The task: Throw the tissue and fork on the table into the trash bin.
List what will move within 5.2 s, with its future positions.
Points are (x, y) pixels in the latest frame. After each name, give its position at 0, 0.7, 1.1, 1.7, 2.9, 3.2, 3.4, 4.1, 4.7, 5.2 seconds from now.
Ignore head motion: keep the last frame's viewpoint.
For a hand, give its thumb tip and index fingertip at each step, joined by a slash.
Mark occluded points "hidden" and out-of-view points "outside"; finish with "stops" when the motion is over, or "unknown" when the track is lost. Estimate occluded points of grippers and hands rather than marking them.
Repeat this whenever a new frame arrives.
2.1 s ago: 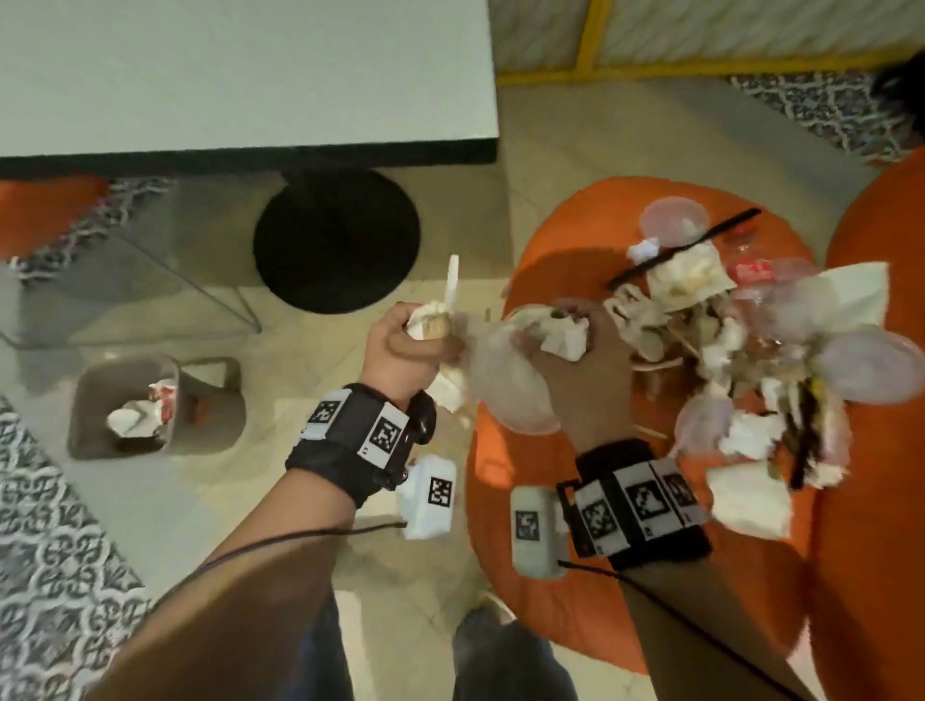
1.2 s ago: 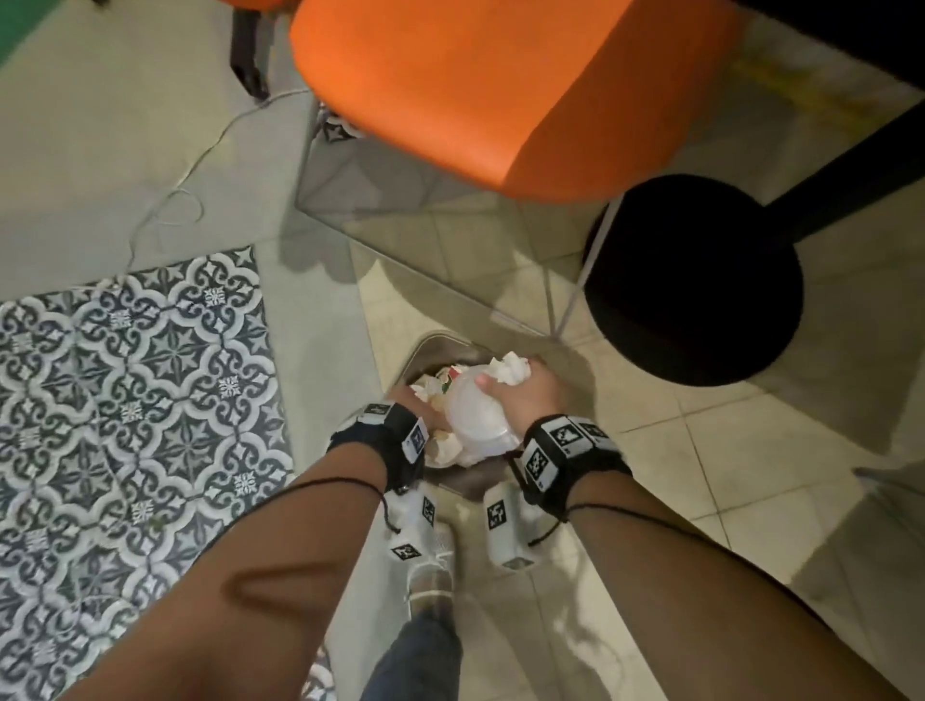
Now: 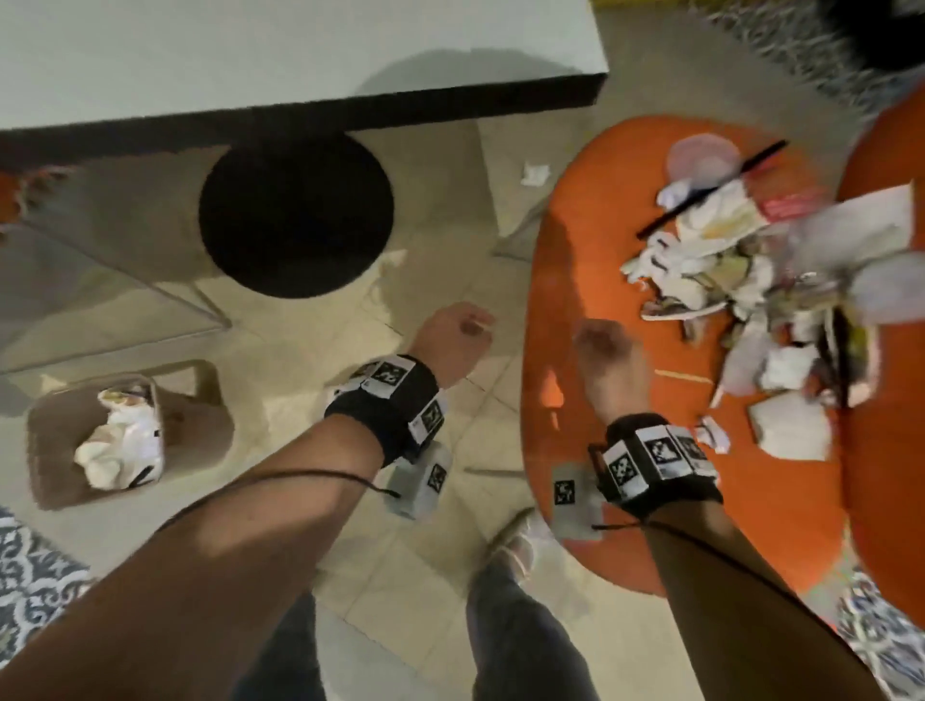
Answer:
white napkin with plastic fork: (791, 426) (786, 403) (740, 340) (740, 357) (697, 366) (680, 357) (685, 358) (493, 366) (124, 442) (107, 419)
leopard-print wrapper with wooden stick: (679, 306) (679, 306) (681, 303) (700, 296) (665, 301) (644, 298) (646, 296) (397, 394) (65, 489) (93, 463)
left hand: (484, 333)/(492, 325) (668, 346)/(665, 338) (702, 339)/(704, 260) (710, 304)/(719, 276) (699, 303)/(707, 302) (676, 299)/(684, 297) (683, 297)/(694, 295) (419, 387)/(427, 377) (29, 478)/(15, 493) (39, 424)/(55, 438)
right hand: (574, 339)/(568, 333) (787, 422)/(787, 386) (763, 330)/(772, 331) (757, 344)/(772, 335) (724, 346)/(747, 369) (715, 339)/(727, 350) (712, 345)/(734, 347) (504, 355)/(514, 331) (65, 450)/(92, 434) outside/(61, 432)

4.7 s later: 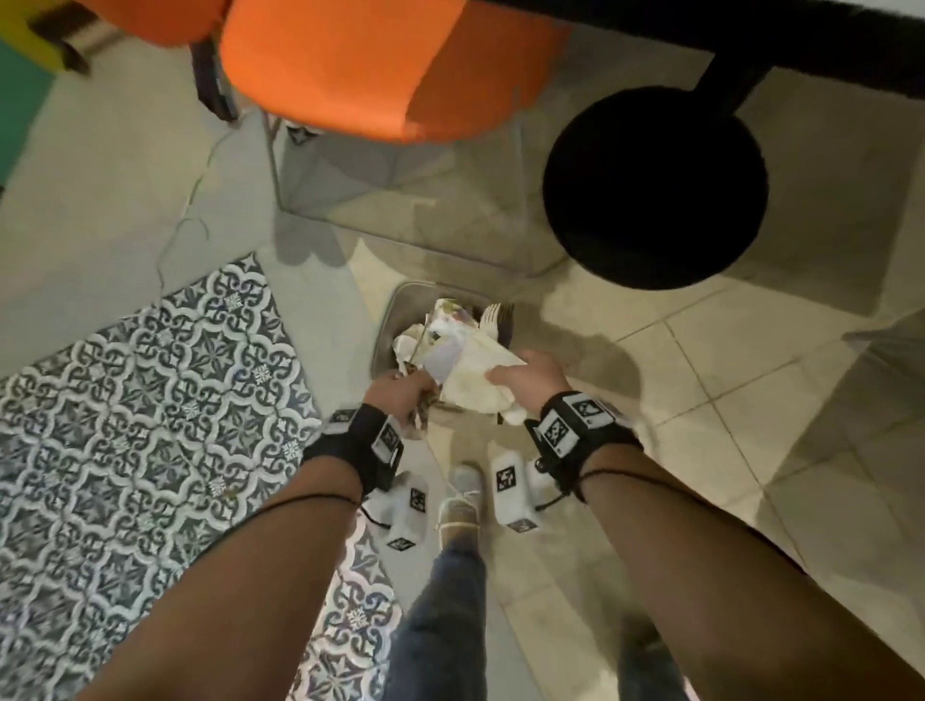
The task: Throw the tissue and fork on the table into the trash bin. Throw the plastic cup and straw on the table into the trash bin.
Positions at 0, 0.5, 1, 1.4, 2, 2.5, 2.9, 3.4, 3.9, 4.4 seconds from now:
white napkin with plastic fork: (477, 370) (453, 333) (460, 328) stops
leopard-print wrapper with wooden stick: (423, 390) (421, 364) (424, 350) stops
left hand: (437, 380)/(428, 391) (435, 321)/(426, 335) (620, 357)/(626, 355) outside outside outside outside outside outside outside
right hand: (486, 376)/(495, 365) (413, 322)/(443, 336) (687, 370)/(677, 354) outside outside outside outside outside outside outside

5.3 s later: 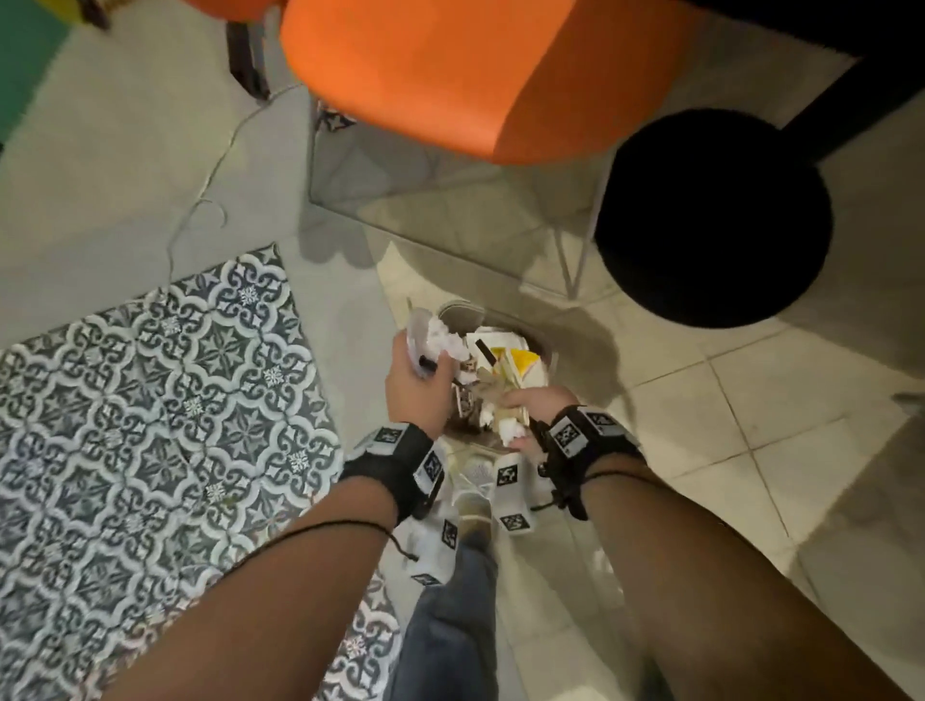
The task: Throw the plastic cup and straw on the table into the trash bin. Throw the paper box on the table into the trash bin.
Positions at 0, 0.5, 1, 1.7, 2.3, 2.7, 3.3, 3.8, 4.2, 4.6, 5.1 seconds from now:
black straw with clear cup and tissue: (431, 344) (444, 340) (469, 370) (536, 385) outside hidden hidden hidden hidden hidden hidden
crushed yellow and white paper cup with lid: (509, 367) (505, 360) (497, 350) stops
left hand: (445, 352)/(422, 330) (452, 344)/(444, 332) (477, 392)/(469, 357) (506, 387)/(507, 349) outside outside outside outside outside outside outside
right hand: (501, 403)/(510, 403) (463, 384)/(496, 379) (495, 403)/(503, 385) (546, 399)/(556, 389) outside outside outside outside outside outside outside

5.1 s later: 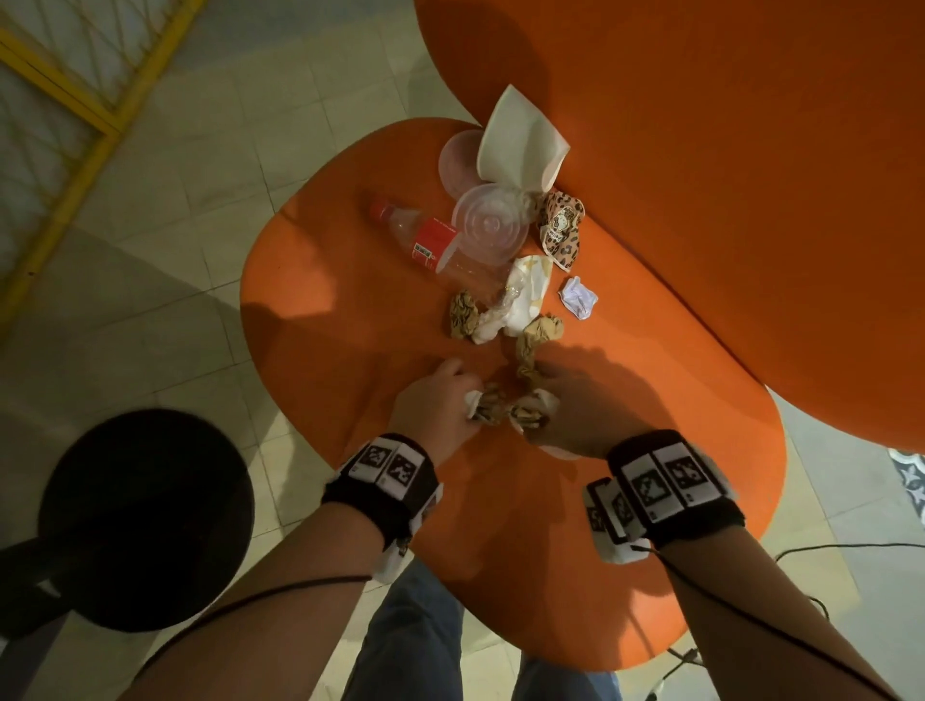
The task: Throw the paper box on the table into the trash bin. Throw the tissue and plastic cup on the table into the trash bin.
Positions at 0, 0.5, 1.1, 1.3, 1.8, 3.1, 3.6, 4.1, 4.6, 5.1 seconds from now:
stained flattened paper box: (478, 406) (422, 440) outside outside outside outside hidden hidden hidden hidden
crumpled brown paper bunch with small lid: (533, 405) (531, 417) outside outside outside outside hidden hidden hidden hidden
crushed leopard-print paper cup: (561, 228) (561, 228) (561, 228) (561, 228) (561, 228) (561, 228) (561, 228) (561, 228) (561, 228) (546, 215)
crumpled white paper wrapper: (517, 296) (517, 296) (517, 296) (517, 296) (517, 296) (517, 296) (517, 296) (517, 296) (502, 325) (469, 354)
left hand: (484, 420)/(482, 396) (445, 437)/(422, 409) outside outside outside outside (462, 465)/(465, 443) (557, 302)/(476, 289) (491, 347)/(482, 328) (424, 357)/(437, 323)
right hand: (518, 433)/(523, 390) (524, 436)/(525, 430) outside outside outside outside (558, 403)/(544, 371) (580, 298)/(563, 274) (580, 285)/(565, 266) (526, 243)/(558, 213)

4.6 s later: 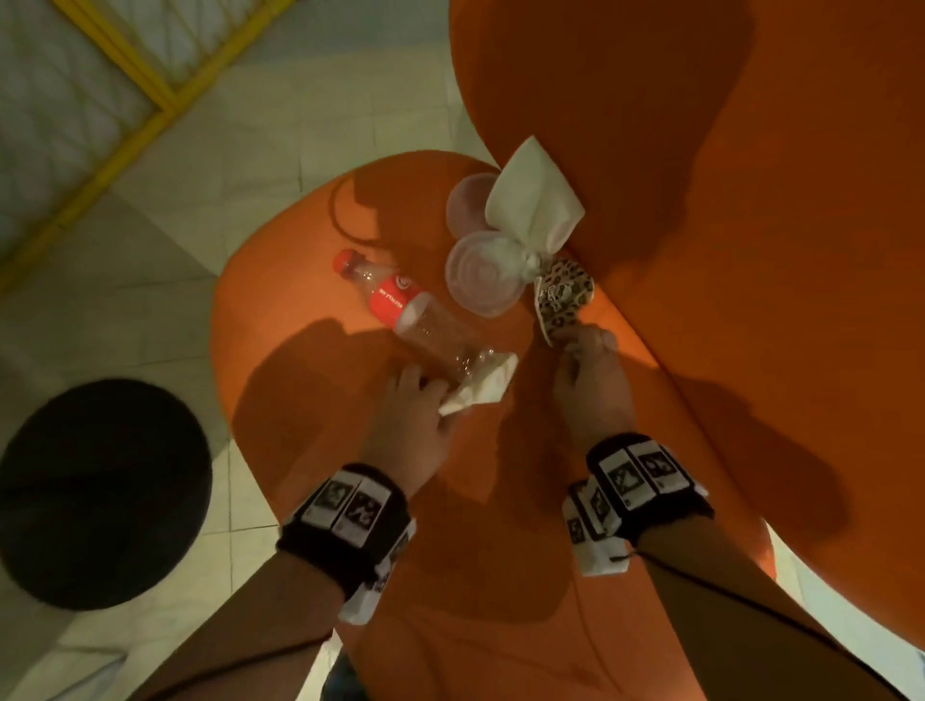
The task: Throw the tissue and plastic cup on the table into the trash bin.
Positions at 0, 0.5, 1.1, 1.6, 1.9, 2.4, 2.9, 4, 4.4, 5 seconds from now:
large flattened white paper cup: (533, 198) (533, 198) (533, 198) (540, 211) (488, 169) (496, 215) (319, 207) (446, 447) (362, 433) (290, 508)
clear round plastic lid: (486, 273) (497, 279) (511, 320) (497, 294) (507, 278) (487, 298) (469, 367) (448, 344) (279, 324) (279, 423)
crushed leopard-print paper cup: (562, 295) (551, 278) (562, 293) (541, 280) (534, 272) (533, 286) (511, 338) (497, 325) (327, 287) (250, 420)
Coca-Cola bottle with red cap: (409, 311) (409, 311) (409, 311) (409, 311) (409, 311) (409, 311) (409, 311) (409, 311) (332, 344) (394, 359)
crumpled white paper wrapper: (481, 382) (438, 409) (408, 418) (408, 418) (408, 418) (408, 418) (408, 418) hidden hidden hidden
left hand: (461, 406)/(457, 383) (384, 402)/(409, 368) (367, 218)/(373, 214) (534, 203)/(515, 179) (472, 152)/(453, 146) (508, 225)/(466, 200) (342, 226)/(312, 199) (436, 467)/(431, 415) (388, 464)/(376, 419) (307, 528)/(276, 485)
right hand: (573, 358)/(561, 334) (524, 301)/(566, 276) (542, 321)/(550, 300) (518, 295)/(545, 250) (510, 278)/(529, 252) (510, 298)/(532, 289) (505, 363)/(505, 359) (484, 339)/(503, 338) (312, 296)/(348, 296) (307, 374)/(326, 383)

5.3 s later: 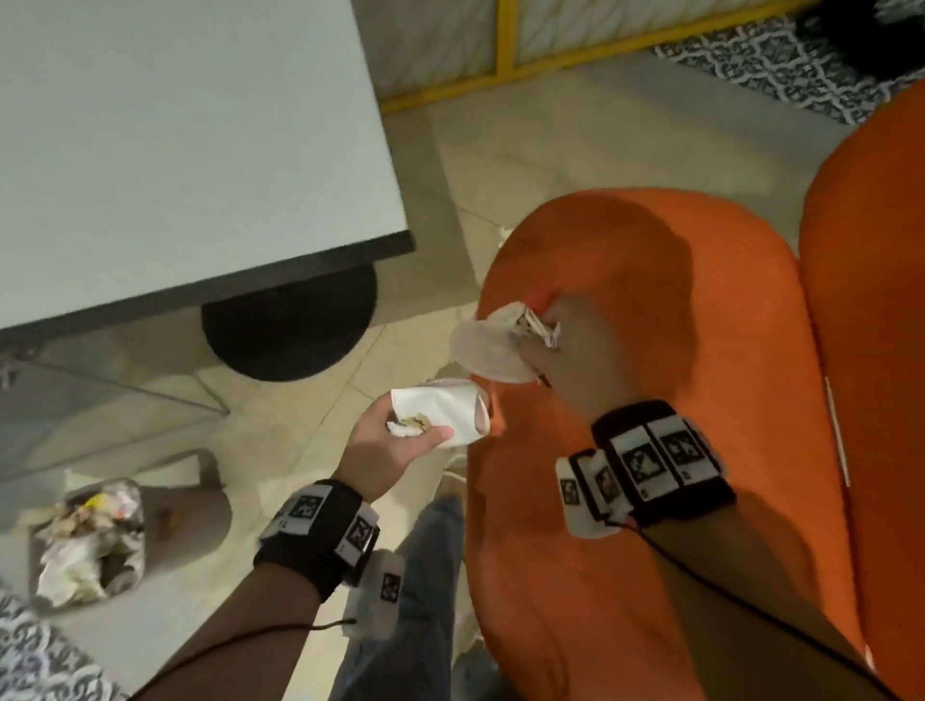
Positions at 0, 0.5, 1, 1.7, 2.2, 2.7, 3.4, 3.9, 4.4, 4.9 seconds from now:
large flattened white paper cup: (439, 412) (8, 672) outside (57, 545) (10, 558) outside outside (6, 564) (33, 546) (30, 551)
clear round plastic lid: (491, 351) (43, 581) outside (57, 548) (76, 563) (37, 586) outside hidden hidden hidden
crushed leopard-print paper cup: (530, 325) (4, 578) outside (32, 551) (45, 557) (43, 563) (27, 584) (44, 586) stops
Coca-Cola bottle with red cap: (543, 305) outside outside (28, 539) (47, 532) (56, 527) (54, 527) (72, 517) (93, 516) (83, 521)
left hand: (449, 431)/(435, 403) (74, 652)/(62, 653) outside (88, 541)/(69, 542) (22, 553)/(46, 548) outside outside (40, 566)/(31, 576) (57, 550)/(49, 570) (54, 567)/(28, 586)
right hand: (516, 333)/(531, 330) (66, 567)/(75, 563) outside (55, 543)/(73, 543) (71, 558)/(86, 541) (67, 566)/(90, 543) (41, 557)/(89, 534) (66, 552)/(98, 529) (107, 556)/(109, 547) (89, 561)/(109, 528)

